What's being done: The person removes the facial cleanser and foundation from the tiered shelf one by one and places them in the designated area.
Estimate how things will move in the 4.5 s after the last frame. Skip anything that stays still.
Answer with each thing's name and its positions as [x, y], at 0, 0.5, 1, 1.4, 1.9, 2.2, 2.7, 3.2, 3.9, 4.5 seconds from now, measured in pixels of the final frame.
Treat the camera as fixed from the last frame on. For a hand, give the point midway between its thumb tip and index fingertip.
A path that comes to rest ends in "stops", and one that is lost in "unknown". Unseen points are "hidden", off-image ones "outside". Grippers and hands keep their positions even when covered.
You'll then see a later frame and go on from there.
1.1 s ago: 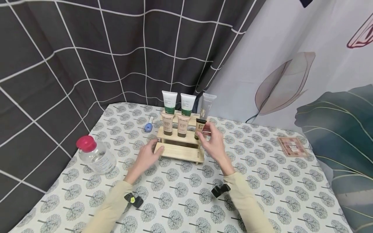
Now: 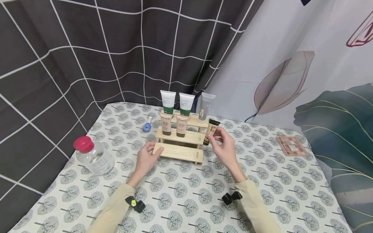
small gold foundation tube with black cap: [211, 131] [214, 140] [213, 152] [212, 158] [211, 161] stops
right hand: [212, 134] [217, 143] [217, 153] [215, 159] [215, 161] [216, 161] [219, 158] [216, 145] [197, 131] [185, 128]

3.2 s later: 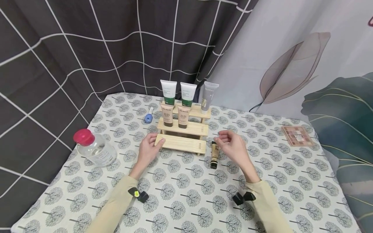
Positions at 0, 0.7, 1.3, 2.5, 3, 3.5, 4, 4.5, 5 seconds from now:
beige BB cream tube with black cap: [184, 117] [184, 117] [184, 117] [206, 119] [221, 125] [230, 136] [231, 148] [229, 155] [229, 155]
right hand: [219, 137] [199, 123] [186, 120] [209, 123] [224, 129] [235, 140] [236, 151] [234, 158] [237, 159]

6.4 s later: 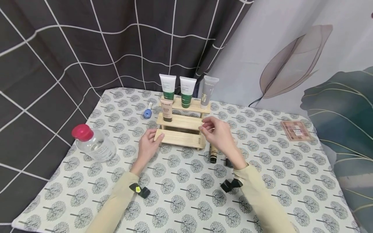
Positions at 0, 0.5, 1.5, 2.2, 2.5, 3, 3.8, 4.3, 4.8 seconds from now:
beige BB cream tube with black cap: [167, 110] [167, 110] [169, 110] [189, 112] [196, 114] [211, 118] [236, 132] [248, 142] [252, 152]
right hand: [204, 126] [181, 115] [172, 110] [190, 114] [197, 116] [212, 120] [239, 133] [253, 144] [257, 152]

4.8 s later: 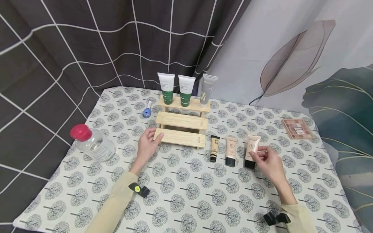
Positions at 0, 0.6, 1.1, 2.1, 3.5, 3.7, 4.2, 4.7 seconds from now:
translucent silver cleanser tube: [207, 89] [207, 89] [207, 89] [207, 89] [211, 89] [215, 88] [224, 96] [222, 111]
right hand: [258, 151] [256, 156] [259, 155] [229, 110] [211, 95] [216, 94] [226, 101] [224, 115]

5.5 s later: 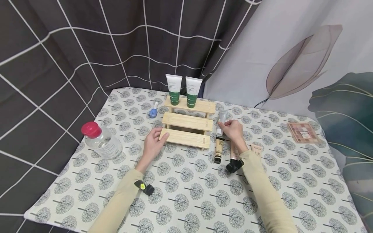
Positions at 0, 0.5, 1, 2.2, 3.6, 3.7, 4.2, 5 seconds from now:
white and green facial cleanser tube: [193, 92] [193, 92] [193, 92] [192, 92] [209, 93] [213, 92] [226, 91] [242, 101]
right hand: [224, 125] [229, 124] [231, 109] [196, 97] [211, 99] [215, 98] [227, 98] [243, 108]

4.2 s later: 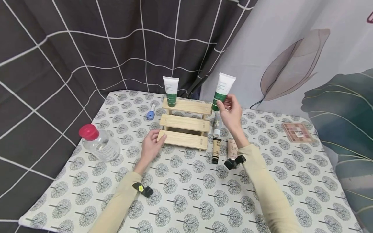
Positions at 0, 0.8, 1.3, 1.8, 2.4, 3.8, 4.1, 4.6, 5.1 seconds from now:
white and green facial cleanser tube: [222, 92] [237, 102] [236, 113] [234, 121] [232, 125] hidden [233, 125] stops
right hand: [223, 99] [239, 109] [240, 118] [238, 125] [239, 127] [214, 99] [203, 96] [186, 95] [176, 95]

